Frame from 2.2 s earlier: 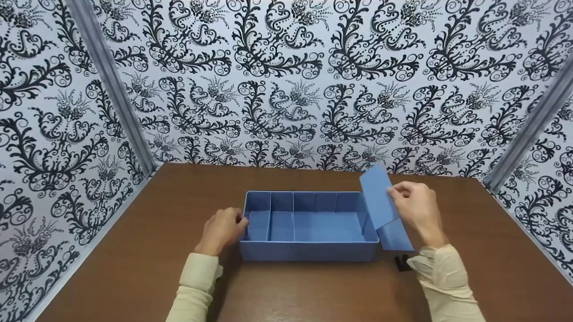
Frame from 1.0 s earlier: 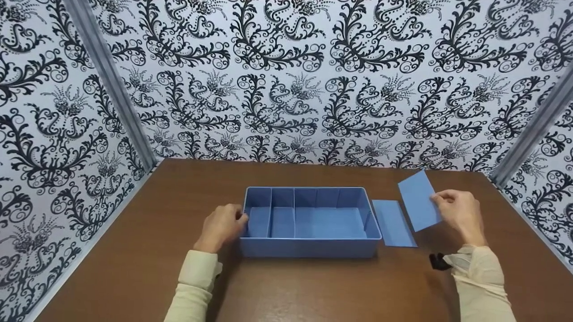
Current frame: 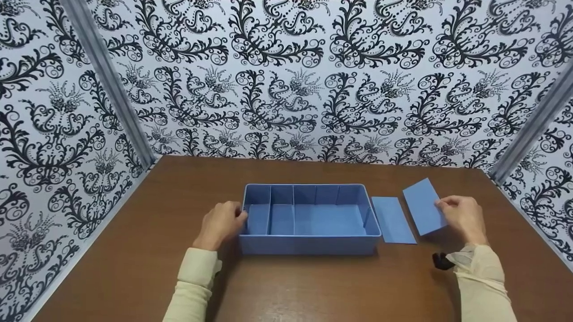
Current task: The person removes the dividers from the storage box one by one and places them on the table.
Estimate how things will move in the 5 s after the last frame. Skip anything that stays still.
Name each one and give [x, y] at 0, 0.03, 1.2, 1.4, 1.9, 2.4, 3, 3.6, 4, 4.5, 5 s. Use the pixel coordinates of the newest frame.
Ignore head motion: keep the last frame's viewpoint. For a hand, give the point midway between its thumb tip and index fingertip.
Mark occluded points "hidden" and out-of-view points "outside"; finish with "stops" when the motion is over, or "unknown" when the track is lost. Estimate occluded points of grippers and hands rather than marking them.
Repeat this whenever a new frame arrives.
blue plastic divider: [424, 207] [424, 207] [423, 214] [423, 215] [424, 218] [424, 219] [424, 220] [424, 220] [423, 220] [418, 223] [418, 223]
right hand: [438, 204] [438, 204] [439, 214] [441, 216] [442, 222] [443, 223] [443, 223] [443, 225] [444, 224] [442, 219] [422, 205]

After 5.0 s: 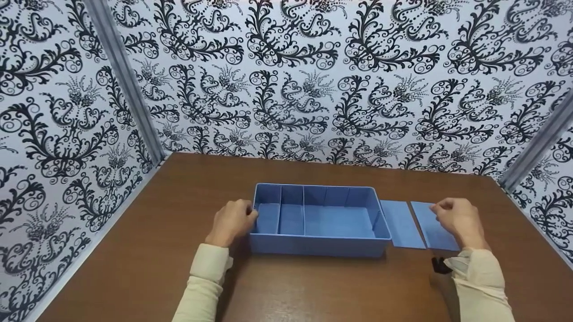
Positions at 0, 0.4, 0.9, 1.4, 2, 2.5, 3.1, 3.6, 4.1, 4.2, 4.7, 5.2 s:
right hand: [432, 210] [404, 200] [369, 197] [326, 201] [308, 208] [303, 211] [301, 214] [302, 214] [303, 209] stops

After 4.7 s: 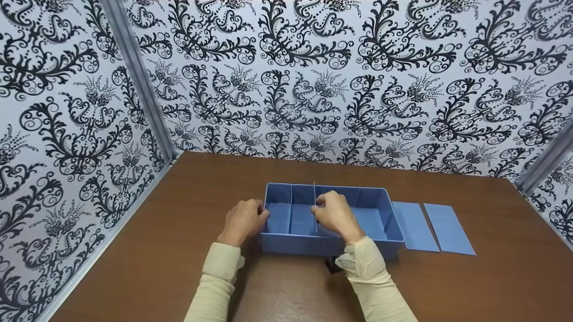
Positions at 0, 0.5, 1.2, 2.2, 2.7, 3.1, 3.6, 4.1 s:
blue plastic divider: [315, 209] [316, 208] [317, 205] [319, 203] [318, 201] [319, 201] stops
right hand: [314, 212] [315, 209] [317, 209] [318, 200] [319, 197] [323, 194] [329, 190] [331, 189]

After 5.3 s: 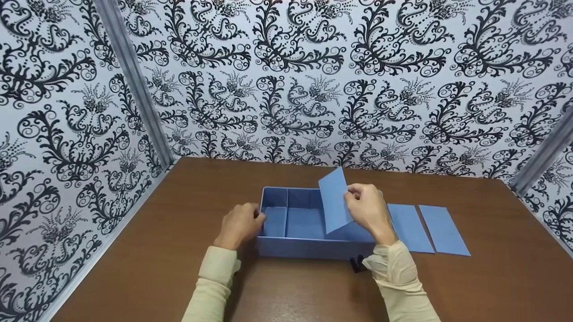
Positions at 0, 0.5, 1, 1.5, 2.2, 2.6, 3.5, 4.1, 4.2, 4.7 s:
blue plastic divider: [336, 200] [348, 200] [364, 199] [380, 201] [407, 202] [428, 204] [462, 211] [477, 219] [477, 221] [480, 225]
right hand: [346, 193] [359, 192] [375, 193] [395, 195] [422, 197] [443, 198] [478, 208] [493, 216] [495, 218] [498, 221]

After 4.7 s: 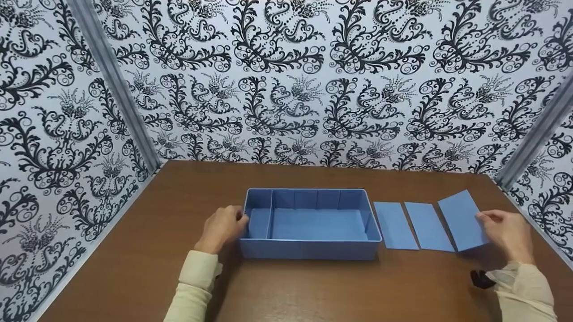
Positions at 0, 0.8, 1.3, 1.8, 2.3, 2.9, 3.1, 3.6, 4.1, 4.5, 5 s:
blue plastic divider: [463, 220] [461, 223] [460, 226] [461, 226] [457, 231] stops
right hand: [480, 216] [482, 218] [483, 223] [487, 224] [490, 225] [486, 224] [485, 225] [482, 223] [467, 218] [450, 211] [409, 196]

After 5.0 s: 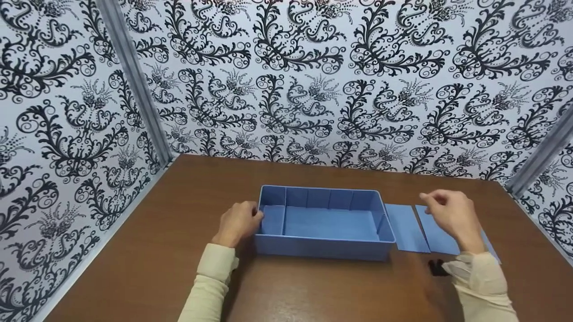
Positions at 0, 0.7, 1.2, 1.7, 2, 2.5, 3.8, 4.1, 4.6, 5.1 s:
right hand: [424, 199] [356, 201] [322, 204] [302, 208] [290, 212] [284, 216] [284, 223] [284, 222] [283, 214] [284, 216]

